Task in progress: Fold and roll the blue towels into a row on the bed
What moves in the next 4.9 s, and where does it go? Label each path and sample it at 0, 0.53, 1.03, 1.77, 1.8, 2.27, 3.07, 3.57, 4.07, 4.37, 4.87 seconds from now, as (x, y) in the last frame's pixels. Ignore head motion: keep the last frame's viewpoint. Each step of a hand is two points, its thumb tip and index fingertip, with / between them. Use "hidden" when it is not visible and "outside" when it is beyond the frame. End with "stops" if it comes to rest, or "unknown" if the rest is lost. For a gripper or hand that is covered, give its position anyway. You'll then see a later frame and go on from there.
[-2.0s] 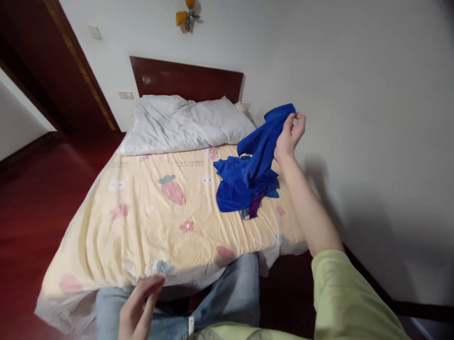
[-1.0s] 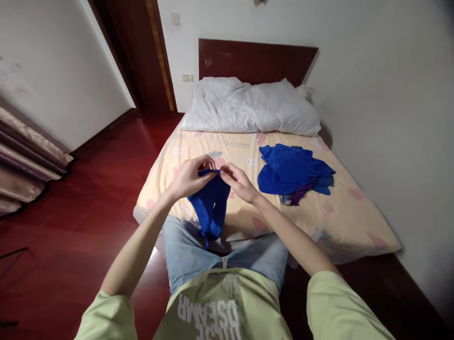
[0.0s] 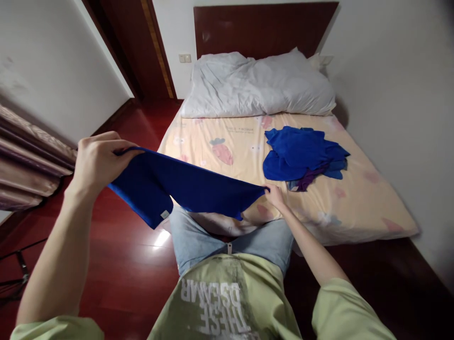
blue towel: (190, 186) (207, 182) (217, 180) (210, 181) (210, 181) (212, 176) (212, 174) (211, 175) (215, 176) (212, 172) (211, 173)
left hand: (143, 148)/(142, 148) (114, 166)/(121, 167) (104, 168)/(107, 164) (138, 163)/(138, 160) (140, 162)/(140, 160) (163, 156)/(162, 156) (199, 163)/(199, 157) (196, 162)/(193, 156) (175, 162)/(170, 158) (196, 166)/(192, 159) (210, 178)/(209, 171)
right hand: (265, 190)/(259, 187) (300, 173)/(298, 172) (336, 162)/(334, 165) (282, 161)/(284, 162) (279, 160)/(282, 162) (261, 156)/(262, 157) (222, 160)/(222, 155) (223, 162)/(224, 157) (254, 162)/(258, 157) (229, 163)/(232, 156) (211, 176)/(211, 170)

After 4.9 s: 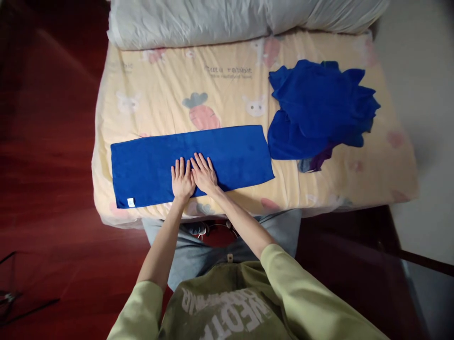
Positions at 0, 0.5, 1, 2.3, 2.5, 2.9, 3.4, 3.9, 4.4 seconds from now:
blue towel: (192, 164) (194, 165) (195, 165) (190, 165) (190, 163) (190, 164) (188, 162) (106, 143) hidden
left hand: (192, 172)/(189, 159) (178, 178)/(170, 166) (140, 195)/(124, 187) (206, 197)/(207, 197) (206, 192)/(207, 199) (207, 193)/(201, 195) (169, 202)/(165, 197) unknown
right hand: (193, 169)/(190, 157) (217, 169)/(219, 156) (258, 170)/(264, 159) (193, 132)/(193, 128) (191, 138)/(192, 133) (189, 138)/(191, 131) (191, 105)/(199, 95) unknown

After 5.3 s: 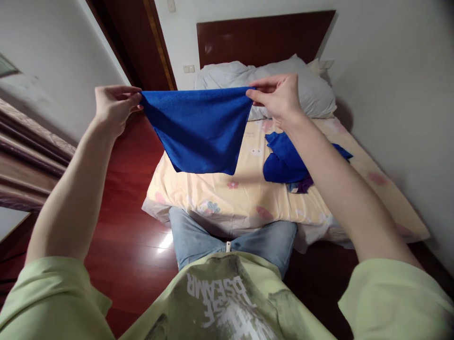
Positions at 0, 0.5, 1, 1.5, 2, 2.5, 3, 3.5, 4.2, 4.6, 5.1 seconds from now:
blue towel: (201, 127) (211, 145) (217, 172) (219, 133) (220, 178) (221, 182) (220, 181) (222, 184) (221, 180) stops
left hand: (144, 94)/(137, 92) (156, 122)/(150, 121) (183, 145)/(178, 145) (182, 133)/(185, 133) (195, 203)/(200, 202) (195, 208)/(199, 208) (204, 191)/(206, 184) (211, 169)/(207, 163) (203, 208)/(209, 201) (198, 205)/(204, 202) (199, 195)/(199, 198)
right hand: (245, 92)/(248, 87) (261, 120)/(265, 117) (253, 142)/(260, 139) (254, 128)/(255, 126) (250, 202)/(243, 202) (252, 206)/(245, 206) (238, 189)/(237, 185) (227, 167)/(230, 161) (243, 207)/(235, 200) (249, 204)/(240, 201) (246, 193)/(248, 198)

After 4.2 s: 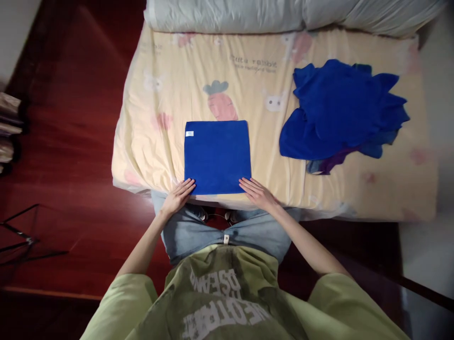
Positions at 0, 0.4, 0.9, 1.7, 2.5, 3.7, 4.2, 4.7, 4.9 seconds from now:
left hand: (192, 195)/(200, 185) (185, 193)/(193, 187) (184, 179)/(185, 180) (185, 175)/(186, 178) (188, 187)/(193, 176) (181, 190)/(189, 183) (185, 176)/(186, 174) stops
right hand: (244, 194)/(235, 185) (253, 190)/(241, 186) (250, 176)/(251, 180) (250, 173)/(250, 176) (249, 183)/(240, 175) (254, 190)/(247, 184) (252, 176)/(251, 178) (251, 175)/(251, 174) (251, 175)/(252, 173)

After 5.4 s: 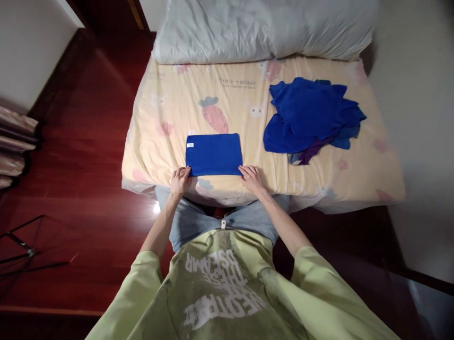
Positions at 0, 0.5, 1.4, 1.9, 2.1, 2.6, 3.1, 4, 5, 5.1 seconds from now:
blue towel: (214, 155) (216, 164) (216, 159) (216, 160) (216, 160) (216, 161) (217, 169) (217, 167) stops
left hand: (189, 177)/(192, 168) (187, 187)/(194, 179) (187, 171)/(187, 172) (189, 171)/(187, 169) (190, 175)/(193, 169) (190, 179)/(197, 171) (188, 184)/(194, 177) (189, 171)/(188, 170) (189, 176)/(194, 168) (189, 174)/(193, 167)
right hand: (242, 175)/(237, 168) (246, 184)/(239, 179) (244, 168)/(245, 174) (243, 168)/(243, 168) (243, 175)/(238, 167) (243, 177)/(236, 170) (247, 184)/(237, 176) (242, 169)/(246, 175) (243, 175)/(237, 167) (243, 172)/(239, 166)

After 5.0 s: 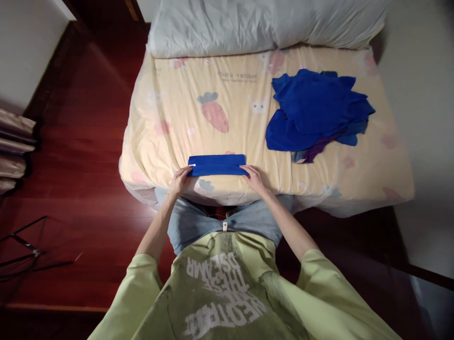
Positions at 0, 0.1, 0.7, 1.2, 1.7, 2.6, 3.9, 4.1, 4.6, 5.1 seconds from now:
blue towel: (218, 165) (218, 165) (217, 160) (219, 161) (217, 158) (135, 149) stops
blue towel: (319, 103) (319, 103) (319, 103) (319, 103) (319, 103) (319, 103) (319, 103) (319, 103) (321, 106) (329, 102)
left hand: (189, 177)/(194, 169) (188, 174)/(192, 167) (189, 157)/(189, 158) (193, 167)/(197, 157) (188, 162)/(193, 160) (135, 176)/(140, 171) (168, 199)/(172, 198) (170, 198)/(172, 197) (174, 200)/(177, 199) (174, 201)/(177, 200)
right hand: (244, 174)/(238, 167) (244, 172)/(241, 165) (240, 157)/(244, 160) (241, 167)/(238, 161) (243, 156)/(239, 153) (127, 128)/(128, 124) (277, 143)/(275, 136) (294, 140)/(293, 133) (302, 131)/(306, 126) (398, 111)/(396, 110)

